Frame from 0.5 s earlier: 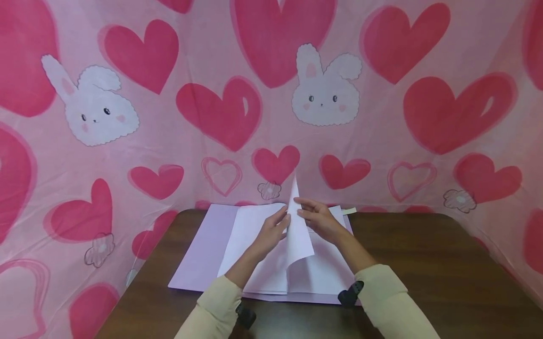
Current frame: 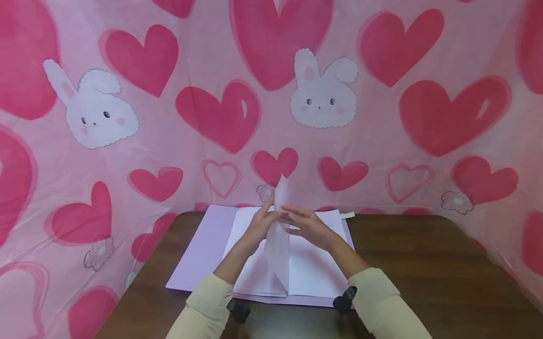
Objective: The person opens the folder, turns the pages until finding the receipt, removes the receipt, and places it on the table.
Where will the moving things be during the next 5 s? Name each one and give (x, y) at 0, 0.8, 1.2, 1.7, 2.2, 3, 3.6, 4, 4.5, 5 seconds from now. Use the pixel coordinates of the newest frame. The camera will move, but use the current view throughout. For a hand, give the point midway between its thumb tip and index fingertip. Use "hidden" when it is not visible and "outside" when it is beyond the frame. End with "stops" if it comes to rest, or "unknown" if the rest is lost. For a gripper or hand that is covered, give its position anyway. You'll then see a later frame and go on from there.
white printed page: (278, 235) (267, 240) (258, 243) (255, 249) stops
left hand: (278, 204) (255, 219) (242, 233) (235, 250) (243, 257) (274, 257) (289, 263) stops
right hand: (285, 213) (300, 249) (314, 254) (332, 250) unknown

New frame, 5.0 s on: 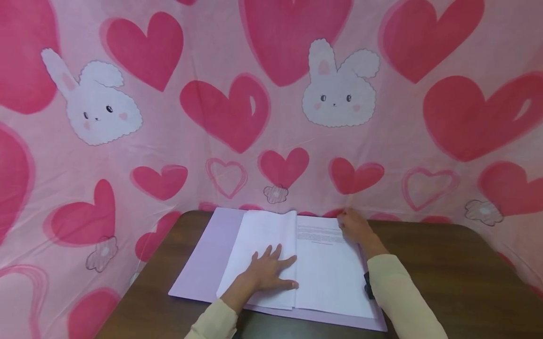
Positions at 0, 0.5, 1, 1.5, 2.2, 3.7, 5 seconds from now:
right hand: (339, 223) (341, 220) (342, 217) (341, 213) (346, 217) (349, 243) (353, 248)

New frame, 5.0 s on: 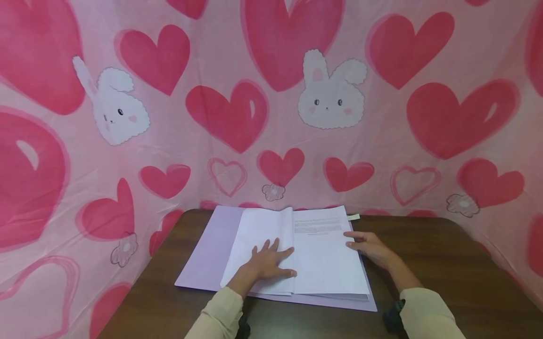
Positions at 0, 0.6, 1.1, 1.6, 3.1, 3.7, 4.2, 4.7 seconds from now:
white printed page: (325, 249) (322, 241) (316, 235) (307, 233) (273, 238) (263, 244) stops
left hand: (295, 263) (294, 261) (295, 250) (301, 208) (266, 219) (247, 238) (247, 246) (253, 248)
right hand: (346, 240) (338, 222) (322, 212) (307, 207) (305, 239) (324, 250) (335, 249) (343, 247)

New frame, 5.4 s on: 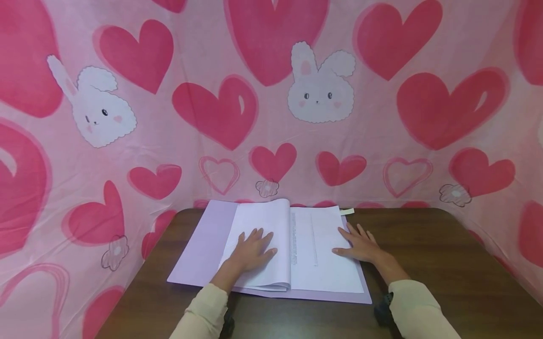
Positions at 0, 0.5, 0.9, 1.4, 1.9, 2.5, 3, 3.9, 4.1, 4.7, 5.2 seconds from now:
left hand: (274, 244) (286, 244) (293, 244) (285, 248) (283, 253) (283, 254) unknown

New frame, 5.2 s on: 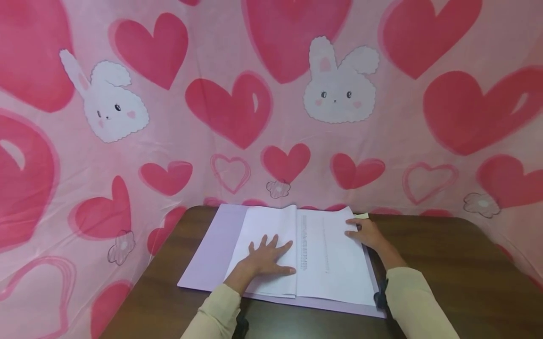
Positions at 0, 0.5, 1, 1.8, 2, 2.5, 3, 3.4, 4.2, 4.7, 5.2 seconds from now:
white printed page: (329, 253) (330, 253) (330, 253) (330, 254) (330, 253) (332, 252) (331, 246) (326, 239) (309, 238) (292, 240) (277, 241)
right hand: (348, 229) (350, 234) (352, 239) (354, 246) (354, 247) (356, 245) (353, 228) (342, 215) (312, 206) (302, 216) (333, 232)

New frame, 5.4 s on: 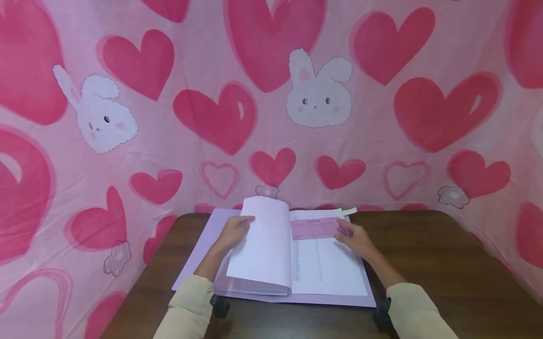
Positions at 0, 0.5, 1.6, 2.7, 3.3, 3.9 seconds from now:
left hand: (251, 223) (243, 243) (263, 248) (288, 254) (281, 261) (282, 263)
right hand: (337, 229) (349, 244) (347, 247) (347, 246) (347, 246) (337, 227)

